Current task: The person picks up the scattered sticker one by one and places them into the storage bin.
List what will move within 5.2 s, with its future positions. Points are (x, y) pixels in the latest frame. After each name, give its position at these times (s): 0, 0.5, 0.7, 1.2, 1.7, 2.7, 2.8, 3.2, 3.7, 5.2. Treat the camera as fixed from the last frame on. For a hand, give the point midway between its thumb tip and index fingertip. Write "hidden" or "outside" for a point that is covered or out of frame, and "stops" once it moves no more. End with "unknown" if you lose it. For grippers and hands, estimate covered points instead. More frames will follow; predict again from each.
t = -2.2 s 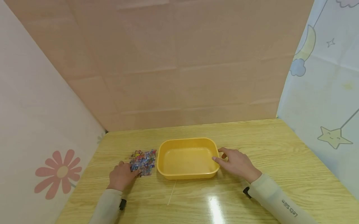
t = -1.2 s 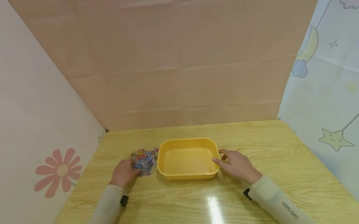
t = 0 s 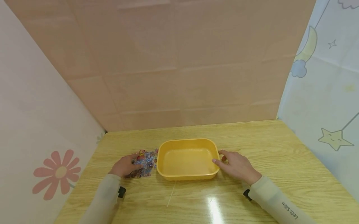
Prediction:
clear cartoon sticker sheet: (144, 161) (145, 160) (144, 160) (144, 161) (143, 158) (142, 142) (144, 142) (155, 144) (168, 151) (187, 160)
left hand: (142, 162) (140, 161) (136, 159) (135, 163) (132, 161) (130, 146) (131, 146) (143, 147) (158, 154) (176, 163)

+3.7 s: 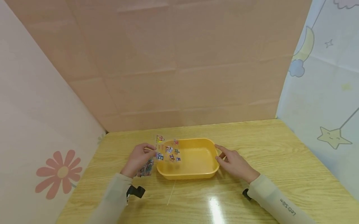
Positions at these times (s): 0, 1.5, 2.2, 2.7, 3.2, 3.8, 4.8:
clear cartoon sticker sheet: (168, 150) (187, 159) (188, 161) stops
left hand: (158, 153) (177, 162) (177, 164) (176, 160) (159, 149) (134, 171) (135, 168)

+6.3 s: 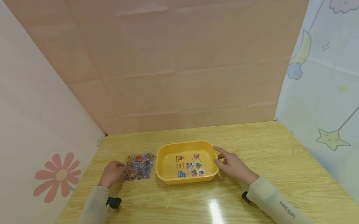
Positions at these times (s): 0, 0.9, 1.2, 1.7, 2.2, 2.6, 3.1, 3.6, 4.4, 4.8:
clear cartoon sticker sheet: (138, 166) (136, 153) (136, 150) (142, 146) (153, 148) (163, 155) (172, 160) (180, 161) (185, 164) (185, 165)
left hand: (126, 168) (125, 159) (124, 155) (130, 152) (143, 153) (154, 158) (165, 162) (173, 163) (176, 169) (175, 170)

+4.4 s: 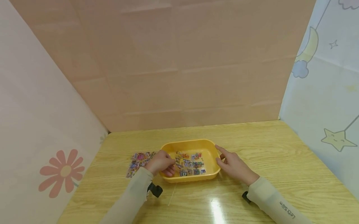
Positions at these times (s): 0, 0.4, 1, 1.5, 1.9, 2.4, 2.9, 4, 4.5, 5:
left hand: (178, 167) (177, 168) (177, 168) (174, 155) (158, 153) (142, 162) (137, 167) stops

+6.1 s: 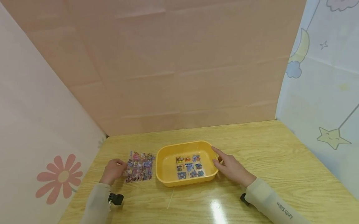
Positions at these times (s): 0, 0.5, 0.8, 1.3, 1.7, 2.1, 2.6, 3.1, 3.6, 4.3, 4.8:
clear cartoon sticker sheet: (140, 164) (140, 159) (140, 156) (139, 150) (145, 148) (153, 148) (165, 150) (175, 156) (181, 161) (185, 162) (187, 164)
left hand: (127, 167) (127, 161) (127, 158) (126, 154) (133, 152) (141, 151) (154, 153) (166, 157) (173, 159) (176, 164) (176, 169)

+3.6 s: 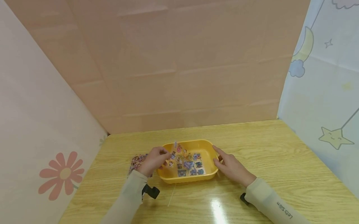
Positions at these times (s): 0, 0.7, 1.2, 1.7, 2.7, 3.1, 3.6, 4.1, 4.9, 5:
clear cartoon sticker sheet: (181, 159) (185, 160) (187, 163) (188, 163) (192, 165) stops
left hand: (173, 157) (177, 162) (176, 167) (176, 168) (176, 167) (173, 160) (147, 158) (137, 171) stops

